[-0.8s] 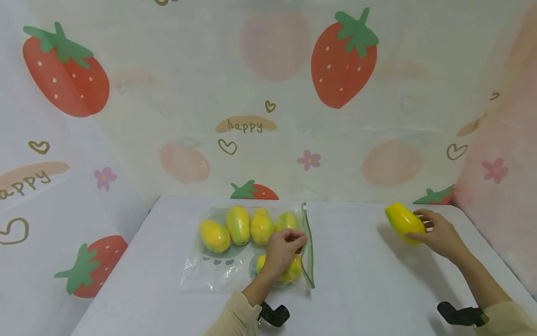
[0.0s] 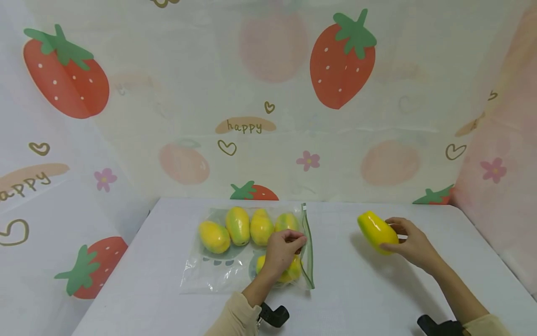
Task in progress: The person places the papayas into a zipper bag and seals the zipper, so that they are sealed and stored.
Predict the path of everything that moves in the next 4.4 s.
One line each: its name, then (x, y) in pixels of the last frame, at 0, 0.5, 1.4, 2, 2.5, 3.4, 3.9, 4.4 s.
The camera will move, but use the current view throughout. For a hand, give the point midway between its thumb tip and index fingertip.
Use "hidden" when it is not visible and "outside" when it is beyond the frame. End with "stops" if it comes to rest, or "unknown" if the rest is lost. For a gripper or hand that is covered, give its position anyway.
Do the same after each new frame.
yellow papaya: (378, 232) (364, 238) (340, 257) (327, 263) (319, 258) (307, 259) (304, 261) (298, 263)
right hand: (371, 228) (358, 232) (335, 251) (323, 254) (316, 249) (305, 247) stops

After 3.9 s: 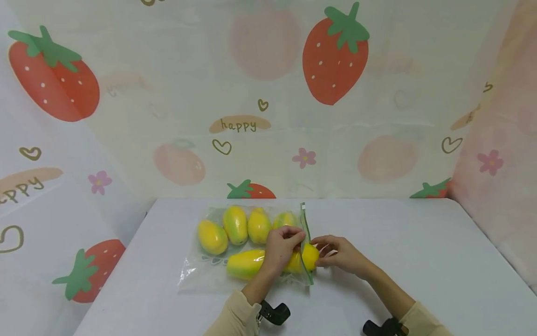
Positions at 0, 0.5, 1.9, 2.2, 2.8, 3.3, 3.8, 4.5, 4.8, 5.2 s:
yellow papaya: (301, 259) (296, 261) (285, 266) stops
left hand: (299, 227) (299, 228) (300, 229) (300, 229) (300, 230) (301, 229) (301, 231) (310, 245) (315, 248) (308, 230)
right hand: (306, 247) (303, 248) (314, 240) (316, 227) (313, 208) (304, 205) (298, 206) stops

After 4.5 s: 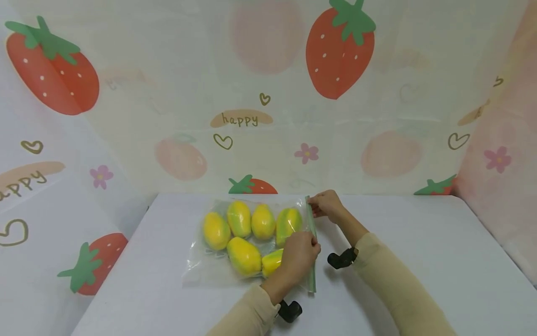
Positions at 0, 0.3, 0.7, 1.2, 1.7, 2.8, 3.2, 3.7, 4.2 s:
left hand: (311, 241) (316, 245) (310, 226) (297, 198) (293, 187) (300, 192) stops

